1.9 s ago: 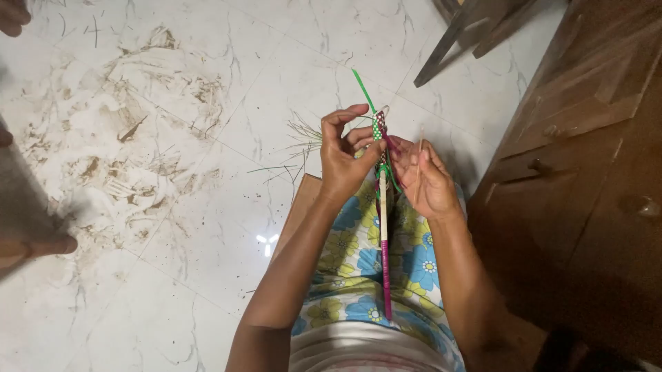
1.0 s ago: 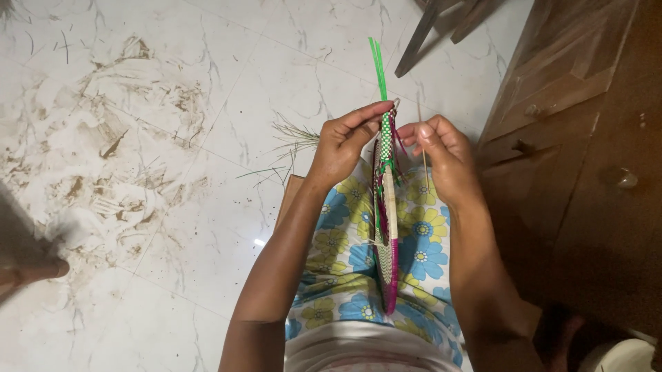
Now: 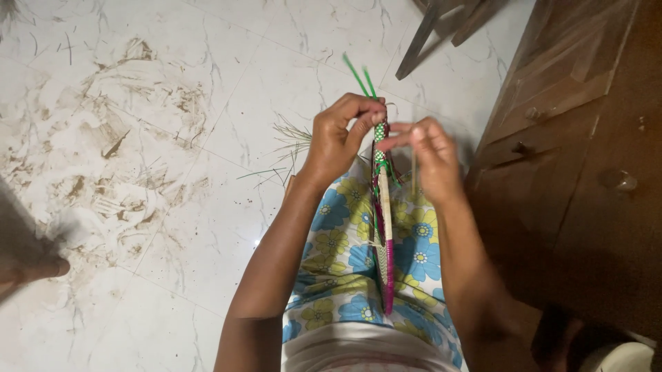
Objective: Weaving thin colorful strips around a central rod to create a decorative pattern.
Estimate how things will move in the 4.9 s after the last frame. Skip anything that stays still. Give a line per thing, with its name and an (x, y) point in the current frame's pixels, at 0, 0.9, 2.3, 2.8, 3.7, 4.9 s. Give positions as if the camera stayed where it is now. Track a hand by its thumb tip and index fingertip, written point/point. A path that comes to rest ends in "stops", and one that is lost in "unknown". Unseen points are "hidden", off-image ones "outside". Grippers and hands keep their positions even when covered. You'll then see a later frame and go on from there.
round woven piece with green, white and magenta braided handle: (384, 207) (381, 207) (384, 204) (367, 209) (371, 205) (363, 209)
thin wooden weaving needle: (414, 160) (398, 183) hidden hidden hidden hidden
left hand: (384, 115)/(387, 109) (378, 98)/(381, 96) (345, 82)/(347, 77) (331, 90)/(343, 79) (366, 173)/(359, 176) (356, 144)/(354, 141)
right hand: (418, 128)/(406, 144) (382, 145)/(388, 158) (384, 133)/(390, 147) (365, 131)/(372, 145) (372, 132)/(378, 147) (363, 137)/(366, 151)

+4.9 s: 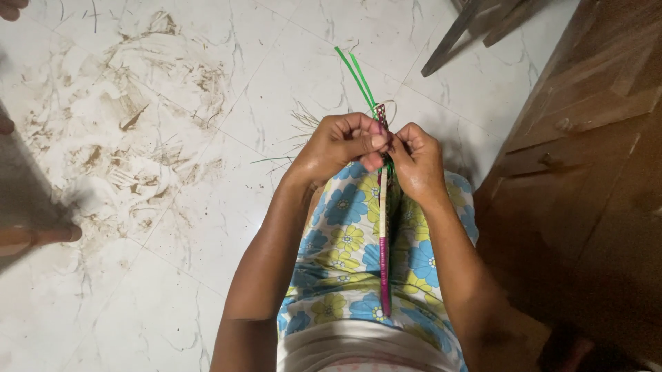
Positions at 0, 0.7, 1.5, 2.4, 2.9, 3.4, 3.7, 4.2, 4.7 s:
round woven piece with green, white and magenta braided handle: (384, 209) (381, 208) (377, 207) (378, 207) (380, 208) (383, 209) (395, 206) (419, 217) (442, 222)
thin wooden weaving needle: hidden hidden hidden (393, 161) (401, 164) (405, 165) (422, 160) hidden hidden
left hand: (387, 142)/(384, 139) (366, 105)/(365, 106) (364, 104)/(361, 105) (375, 115)/(369, 115) (383, 137)/(366, 125) (387, 160)/(381, 152) (411, 160)/(404, 152) (450, 140)/(443, 108) (485, 144)/(474, 124)
right hand: (391, 135)/(392, 149) (381, 141)/(385, 155) (380, 146)/(380, 159) (389, 142)/(387, 159) (397, 140)/(393, 154) (406, 144)/(402, 161) (425, 147)/(421, 158) (491, 124)/(465, 129) (501, 60)/(510, 61)

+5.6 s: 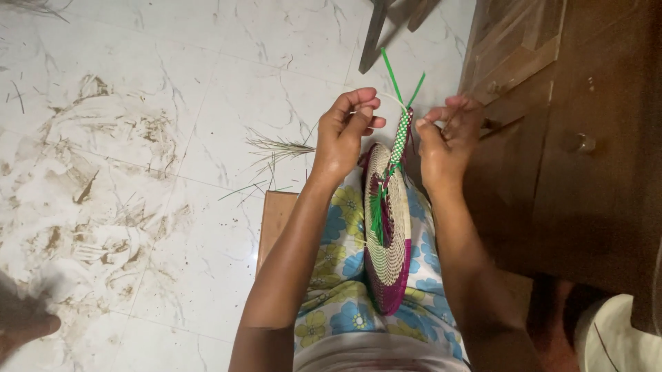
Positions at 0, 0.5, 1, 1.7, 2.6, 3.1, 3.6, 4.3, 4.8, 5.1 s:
round woven piece with green, white and magenta braided handle: (389, 212) (383, 213) (380, 211) (378, 214) (376, 212) (376, 211) (375, 213) stops
left hand: (366, 110)/(372, 94) (377, 81)/(376, 82) (335, 138)/(341, 137) (374, 106)/(378, 113) (373, 106)/(374, 116) (371, 105)/(372, 114) (367, 109)/(369, 119) (371, 108)/(372, 120) stops
right hand: (423, 117)/(451, 101) (385, 128)/(403, 105) (377, 132)/(393, 106) (437, 122)/(413, 117) (380, 134)/(380, 156) (381, 137)/(383, 157) (379, 135)/(376, 158) (381, 137)/(379, 160) (383, 133)/(382, 152) (383, 132)/(381, 151)

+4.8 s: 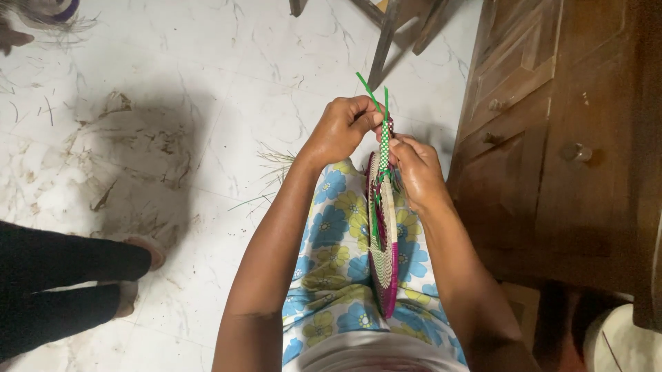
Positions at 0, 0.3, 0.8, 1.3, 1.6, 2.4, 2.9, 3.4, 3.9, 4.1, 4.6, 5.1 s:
left hand: (381, 115)/(382, 127) (380, 117)/(382, 128) (380, 116)/(381, 127) (381, 118)/(382, 127) (378, 119)/(381, 125) (401, 163)/(393, 143) (394, 161)/(394, 159) (402, 160)/(398, 162) (405, 119)/(398, 103) (408, 117)/(410, 118) stops
right hand: (390, 140)/(389, 158) (390, 138)/(388, 157) (391, 141)/(390, 157) (388, 141)/(387, 159) (388, 142)/(386, 161) (399, 162)/(398, 155) (396, 170)/(395, 167) (403, 176)/(400, 165) (414, 149)/(415, 148) (410, 150)/(413, 148) (408, 148)/(409, 156) (410, 149)/(418, 162)

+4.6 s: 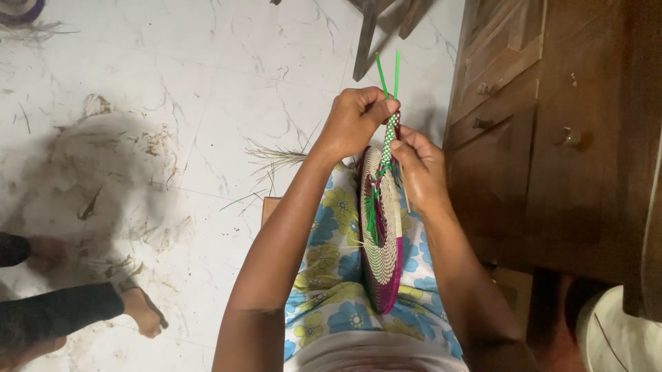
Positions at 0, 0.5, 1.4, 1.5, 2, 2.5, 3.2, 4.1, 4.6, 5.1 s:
thin wooden weaving needle: (403, 184) (406, 183) (410, 180) (411, 181) (397, 172) hidden hidden (384, 165) (385, 173) (379, 172)
left hand: (391, 105)/(393, 112) (387, 107)/(391, 115) (390, 109)/(391, 115) (390, 110)/(391, 115) (385, 108)/(389, 117) (381, 111)/(385, 116) (377, 104)/(383, 118) (386, 176)/(376, 185) (374, 106)/(378, 135) (370, 125)/(367, 119)
right hand: (391, 142)/(393, 150) (393, 143)/(401, 156) (391, 140)/(398, 150) (393, 137)/(400, 148) (386, 141)/(395, 151) (384, 142)/(393, 152) (385, 134)/(394, 146) (383, 141)/(386, 149) (376, 143)/(380, 151) (373, 145)/(376, 151)

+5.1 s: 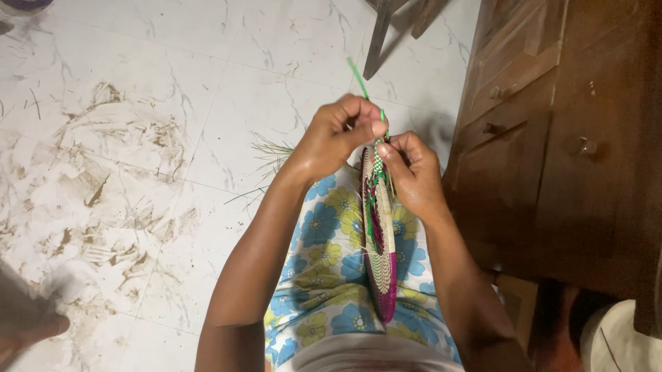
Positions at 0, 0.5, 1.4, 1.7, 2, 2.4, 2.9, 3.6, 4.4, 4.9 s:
thin wooden weaving needle: (390, 176) hidden hidden (398, 185) (401, 183) (403, 181) (405, 186) (394, 189) hidden hidden
left hand: (385, 128)/(382, 122) (379, 109)/(377, 112) (381, 119)/(377, 118) (379, 118)/(374, 115) (379, 119)/(374, 119) (382, 135)/(377, 130) (372, 158)/(365, 146) (377, 119)/(376, 129) (377, 119)/(378, 125) (379, 118)/(379, 125)
right hand: (385, 148)/(388, 154) (386, 145)/(389, 158) (383, 156)/(392, 171) (393, 161)/(395, 174) (396, 159)/(397, 170) (400, 159)/(402, 170) (399, 161)/(399, 170) (384, 159)/(389, 178) stops

